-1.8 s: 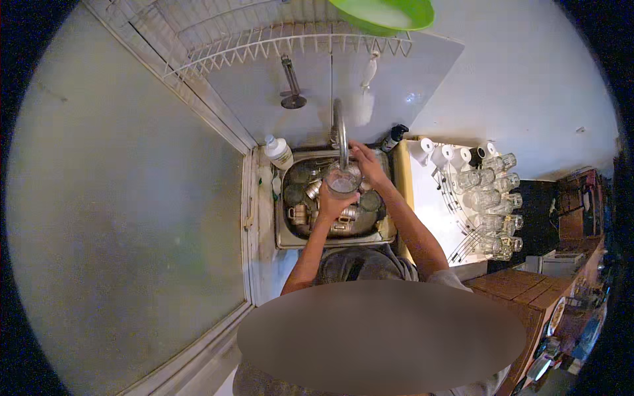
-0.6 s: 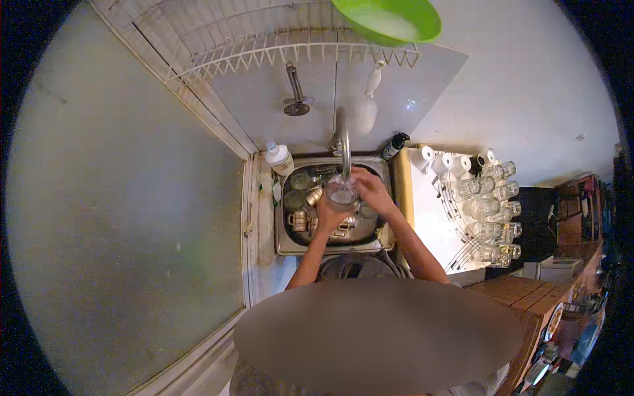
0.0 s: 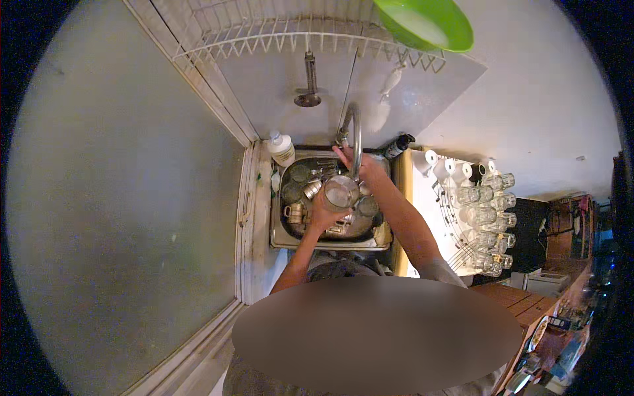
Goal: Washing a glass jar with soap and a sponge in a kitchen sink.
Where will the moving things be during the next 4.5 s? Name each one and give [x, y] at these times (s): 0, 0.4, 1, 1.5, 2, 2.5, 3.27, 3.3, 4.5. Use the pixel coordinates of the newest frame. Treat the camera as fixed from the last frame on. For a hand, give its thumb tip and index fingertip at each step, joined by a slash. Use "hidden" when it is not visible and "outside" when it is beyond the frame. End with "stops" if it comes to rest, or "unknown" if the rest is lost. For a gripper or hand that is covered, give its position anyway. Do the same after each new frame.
left hand: [350, 208]/[338, 184] [355, 208]/[339, 181] [355, 213]/[338, 186] [351, 209]/[337, 182] [356, 206]/[346, 200] [325, 176]/[339, 183] [310, 186]/[324, 181] [311, 186]/[324, 184] [324, 185]/[328, 192]
right hand: [340, 150]/[335, 148] [350, 149]/[343, 150] [350, 189]/[335, 190] [350, 187]/[337, 191] [353, 183]/[339, 186] [341, 187]/[348, 175] [324, 195]/[330, 172] [325, 194]/[333, 170] [366, 243]/[368, 240]

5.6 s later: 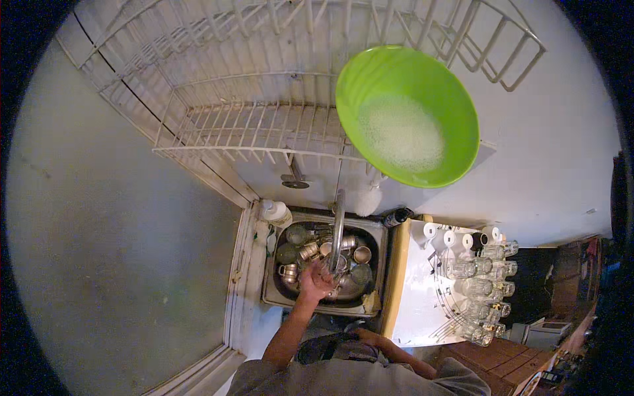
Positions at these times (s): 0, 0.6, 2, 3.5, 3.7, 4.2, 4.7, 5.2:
clear glass jar: [328, 271] [329, 276] [329, 258] [334, 259] stops
left hand: [315, 262]/[320, 267] [316, 262]/[320, 266] [337, 283]/[322, 243] [346, 280]/[326, 243] stops
right hand: [353, 343]/[346, 335] [352, 340]/[348, 337] [341, 242]/[324, 244] [338, 244]/[322, 244] [338, 245]/[322, 246] [335, 245]/[319, 246] stops

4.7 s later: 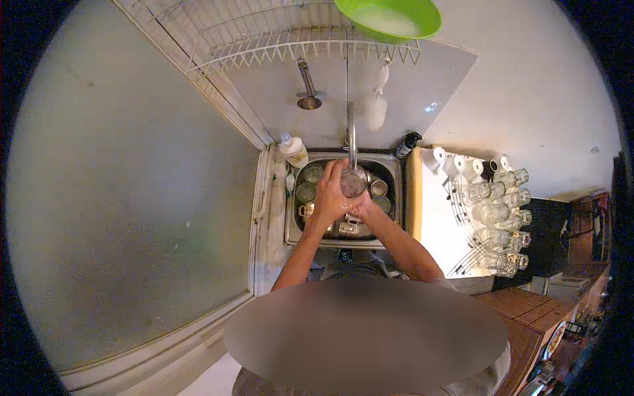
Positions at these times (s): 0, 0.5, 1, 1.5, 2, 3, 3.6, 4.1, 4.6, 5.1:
clear glass jar: [352, 184] [351, 183] [356, 229] [355, 228] [358, 185] [343, 190] [355, 184] [323, 210] [340, 213] [360, 218]
left hand: [363, 192]/[346, 161] [363, 192]/[345, 161] [360, 217]/[349, 212] [356, 211]/[354, 215] [370, 194]/[362, 165] [328, 184]/[338, 182] [353, 185]/[342, 170] [309, 207]/[322, 204] [334, 210]/[325, 206] [349, 204]/[361, 210]
right hand: [349, 173]/[333, 176] [352, 175]/[336, 179] [359, 228]/[345, 233] [357, 232]/[345, 234] [374, 184]/[358, 183] [348, 176]/[351, 170] [363, 180]/[355, 174] [362, 143]/[348, 144] [356, 194]/[351, 192] [363, 221]/[376, 208]

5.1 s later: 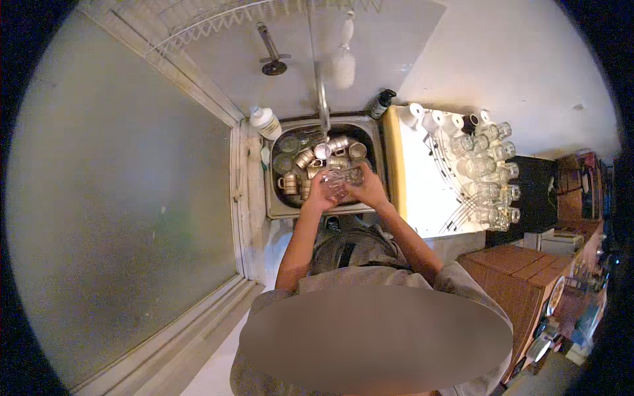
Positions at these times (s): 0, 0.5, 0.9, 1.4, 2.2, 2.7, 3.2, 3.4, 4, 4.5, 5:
clear glass jar: [342, 181] [343, 182] [328, 191] [308, 206] [314, 188] [307, 189] [306, 191] [306, 193] [304, 186] [304, 186] [312, 124]
yellow and green sponge: hidden hidden hidden [373, 186] outside outside outside outside outside outside outside
left hand: [328, 168]/[341, 173] [340, 181]/[341, 172] [318, 195]/[306, 184] [308, 207]/[290, 195] [325, 194]/[309, 174] [318, 193]/[300, 177] [319, 191]/[299, 177] [317, 194]/[296, 179] [321, 190]/[289, 174] [322, 190]/[292, 170] [341, 141]/[296, 111]
right hand: [345, 183]/[357, 168] [356, 174]/[356, 169] [348, 191]/[350, 187] [374, 196]/[369, 186] outside outside outside outside outside outside outside

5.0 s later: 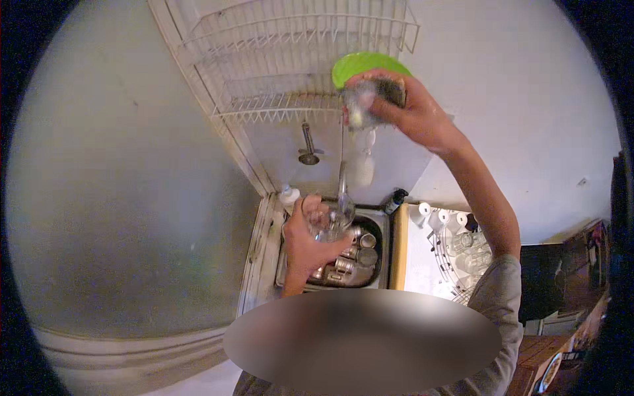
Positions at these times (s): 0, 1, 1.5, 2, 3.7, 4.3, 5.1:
clear glass jar: [328, 216] [345, 200] [362, 214] [342, 197] [346, 209] [350, 200] [344, 183]
yellow and green sponge: [372, 102] [351, 209] [371, 172] [346, 174] [378, 183] [394, 162] [366, 176]
left hand: [347, 232]/[318, 203] [374, 216]/[345, 191] [374, 243]/[377, 212] [367, 213]/[330, 178] [352, 221]/[369, 209] [335, 207]/[376, 210] [371, 211]/[336, 177]
right hand: [366, 100]/[353, 87] [338, 216]/[343, 199] [345, 180]/[365, 184] [331, 187]/[352, 180] [365, 167]/[373, 177] [372, 144]/[382, 174] [343, 168]/[369, 179]

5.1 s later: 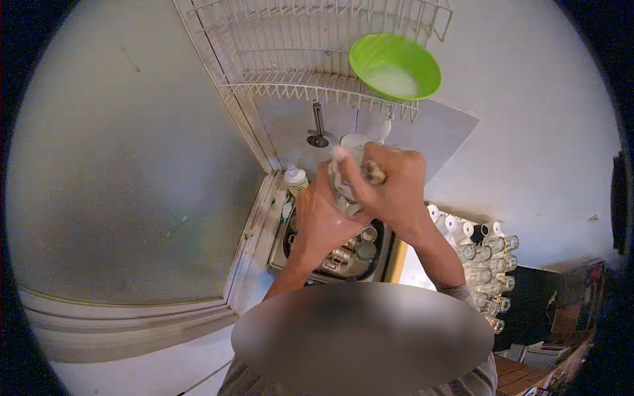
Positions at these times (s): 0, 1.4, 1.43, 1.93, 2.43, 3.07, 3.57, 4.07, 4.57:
clear glass jar: [349, 176] [330, 191] [329, 191] [342, 190] [335, 202] [325, 248] [343, 237] [336, 246] [341, 234]
yellow and green sponge: [372, 173] [317, 220] [318, 215] [311, 223] [304, 232] [316, 256] [328, 241] [341, 225] [375, 204]
left hand: [373, 211]/[341, 168] [285, 168]/[337, 166] [283, 169]/[338, 171] [293, 166]/[330, 169] [290, 176]/[336, 181] [290, 241]/[331, 208] [291, 203]/[345, 208] [294, 202]/[351, 207] [312, 198]/[352, 194]
right hand: [348, 161]/[376, 176] [329, 263]/[304, 231] [331, 275]/[302, 245] [323, 241]/[309, 218] [310, 255]/[302, 226] [303, 269]/[321, 234] [324, 278]/[318, 251] [337, 252]/[326, 224] [356, 196]/[362, 206]

